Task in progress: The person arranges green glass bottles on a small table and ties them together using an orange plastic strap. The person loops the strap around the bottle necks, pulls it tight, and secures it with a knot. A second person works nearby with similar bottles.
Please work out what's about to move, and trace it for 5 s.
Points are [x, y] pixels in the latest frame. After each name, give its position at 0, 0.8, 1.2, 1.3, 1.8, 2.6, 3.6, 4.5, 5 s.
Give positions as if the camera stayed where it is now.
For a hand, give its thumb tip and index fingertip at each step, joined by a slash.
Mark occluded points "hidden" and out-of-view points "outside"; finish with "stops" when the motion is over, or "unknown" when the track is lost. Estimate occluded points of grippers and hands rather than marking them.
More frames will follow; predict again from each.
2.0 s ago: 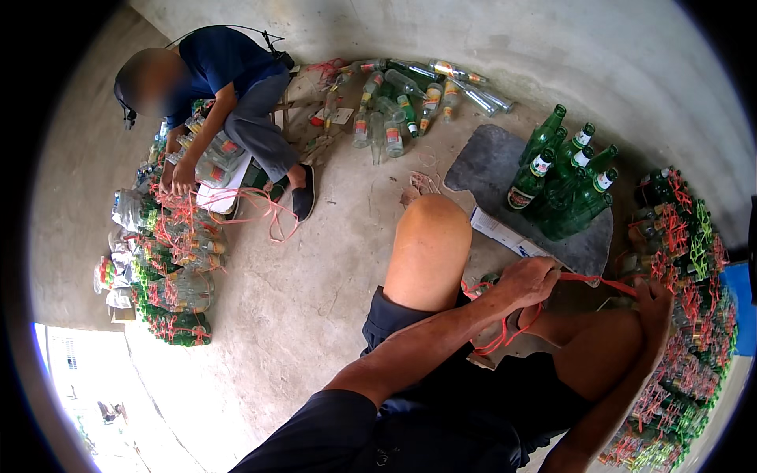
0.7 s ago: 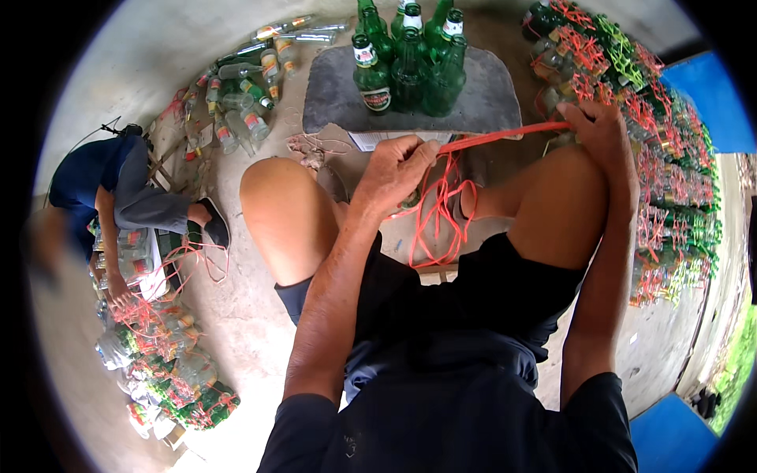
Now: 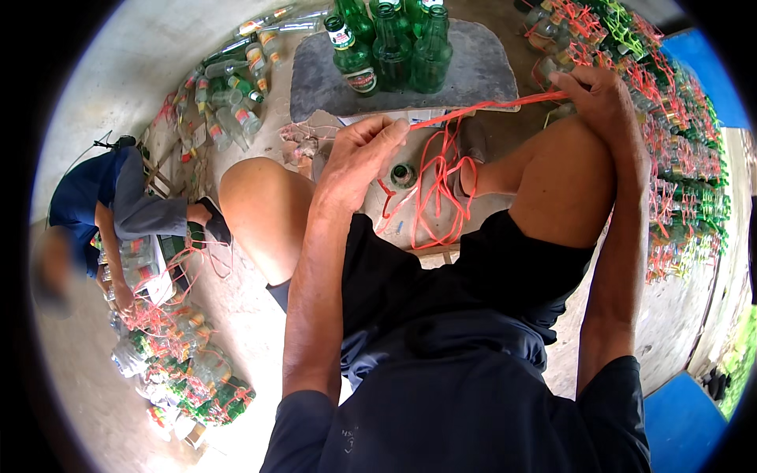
orange plastic strap: [442, 166] [428, 167] [414, 172] [417, 175] [427, 155] [430, 175] [448, 161] [451, 135] [435, 151]
green glass bottle: [402, 176] [402, 176] [402, 176] [402, 176] [400, 175] [465, 142] [548, 109] [531, 116] [531, 118]
left hand: [406, 121]/[405, 139] [359, 104]/[364, 121] [319, 109]/[325, 130] [314, 109]/[320, 131] [309, 115]/[317, 138] [327, 110]/[329, 130] [360, 102]/[354, 126] [376, 99]/[374, 120] [391, 107]/[392, 118]
right hand: [559, 77]/[580, 95] [431, 196]/[430, 192] [434, 182]/[426, 193] [432, 184]/[425, 191] [400, 186]/[402, 169] [474, 131]/[477, 122] [568, 96]/[567, 87] [545, 108]/[548, 99] [552, 111]/[555, 96]

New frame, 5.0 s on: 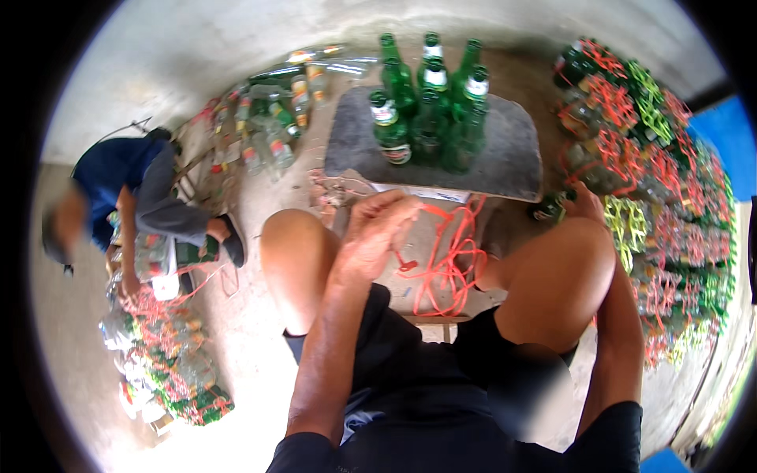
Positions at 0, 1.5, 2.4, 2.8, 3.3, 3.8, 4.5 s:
orange plastic strap: [450, 251] [430, 283] [426, 293] [426, 295] stops
left hand: [418, 201]/[416, 212] [453, 211]/[451, 227] [461, 225]/[459, 238] [460, 225]/[459, 238] [460, 225]/[460, 236] [463, 233]/[464, 241] [466, 249]/[464, 254]
right hand: [571, 202]/[577, 186] [577, 216]/[580, 206] [576, 216]/[579, 209] [577, 216]/[580, 206] [576, 216]/[580, 206] [508, 250]/[502, 209] [463, 262]/[464, 252]

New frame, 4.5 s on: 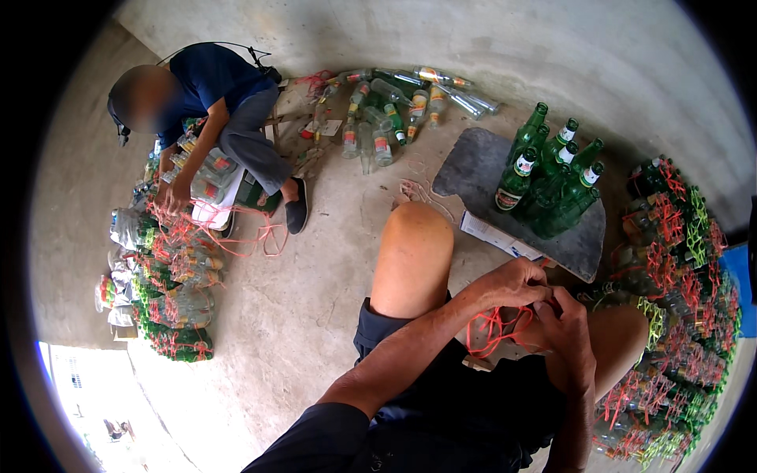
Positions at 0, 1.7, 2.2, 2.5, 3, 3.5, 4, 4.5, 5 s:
orange plastic strap: [497, 325] [528, 317] [523, 317] [528, 321] [523, 337] [521, 338] [525, 336] [523, 340] [520, 343]
left hand: [545, 295]/[539, 299] outside [310, 450]/outside unknown
right hand: [541, 304]/[543, 296] [544, 305]/[545, 316] [540, 308]/[541, 315] [539, 309]/[541, 317] [535, 308]/[539, 315] [541, 310]/[544, 317] stops

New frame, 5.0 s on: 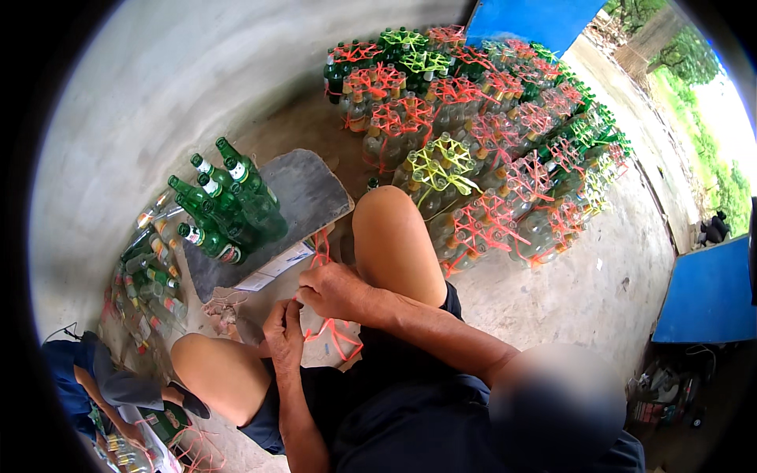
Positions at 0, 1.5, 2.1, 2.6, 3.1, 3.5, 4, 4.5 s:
right hand: [304, 291]/[314, 292] [313, 301]/[322, 298] [317, 305]/[324, 299] [318, 304]/[325, 300] [315, 304]/[324, 300] [314, 303]/[323, 299] stops

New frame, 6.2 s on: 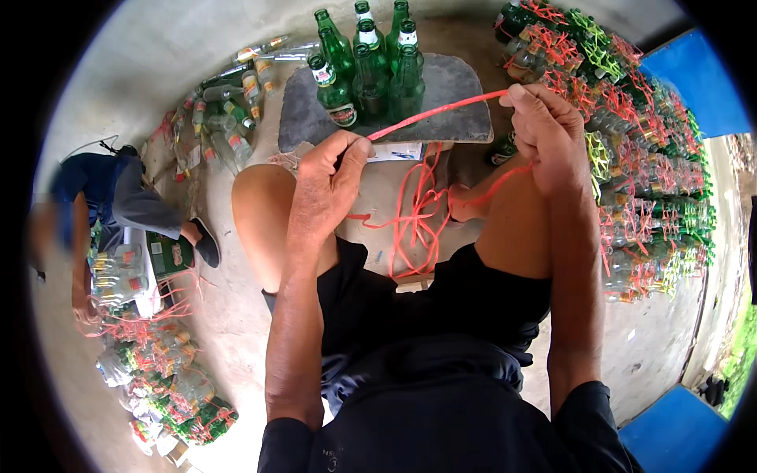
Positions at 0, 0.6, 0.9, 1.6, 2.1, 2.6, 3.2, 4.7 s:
orange plastic strap: [416, 215] [413, 174] [393, 143] [390, 116] [391, 122] [387, 128] [385, 134] [377, 154]
left hand: [366, 145]/[368, 156] [375, 103]/[374, 116] [359, 44]/[362, 57] [337, 29]/[340, 42] [324, 32]/[327, 44] [313, 32]/[315, 45] [310, 33]/[312, 46] [320, 37]/[321, 49]
right hand: [520, 91]/[508, 105] [525, 61]/[516, 77] [459, 9]/[453, 25] [428, 22]/[434, 32] [434, 20]/[438, 29] stops

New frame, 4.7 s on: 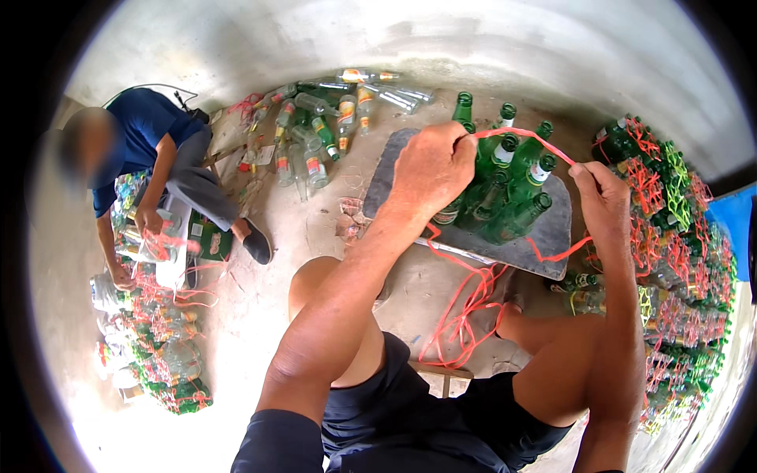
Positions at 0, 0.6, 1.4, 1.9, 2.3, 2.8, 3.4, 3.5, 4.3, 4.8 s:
orange plastic strap: [475, 296] [463, 300] [463, 299] [481, 288] [479, 281] [473, 273] [476, 278] stops
left hand: [467, 141]/[460, 152] [470, 143]/[462, 154] [472, 141]/[464, 150] [455, 119]/[447, 125] [437, 105]/[428, 114] [412, 109]/[407, 124] [422, 141]/[420, 146] [422, 142]/[420, 148] [428, 144]/[424, 150] [428, 154]/[426, 157]
right hand: [578, 168]/[578, 178] [578, 170]/[576, 176] [585, 173]/[583, 178] [579, 154]/[578, 161] [567, 110]/[570, 116] [524, 88]/[532, 98] [527, 132]/[530, 140] [527, 134]/[527, 142] [535, 165]/[533, 166] [524, 183]/[526, 181]

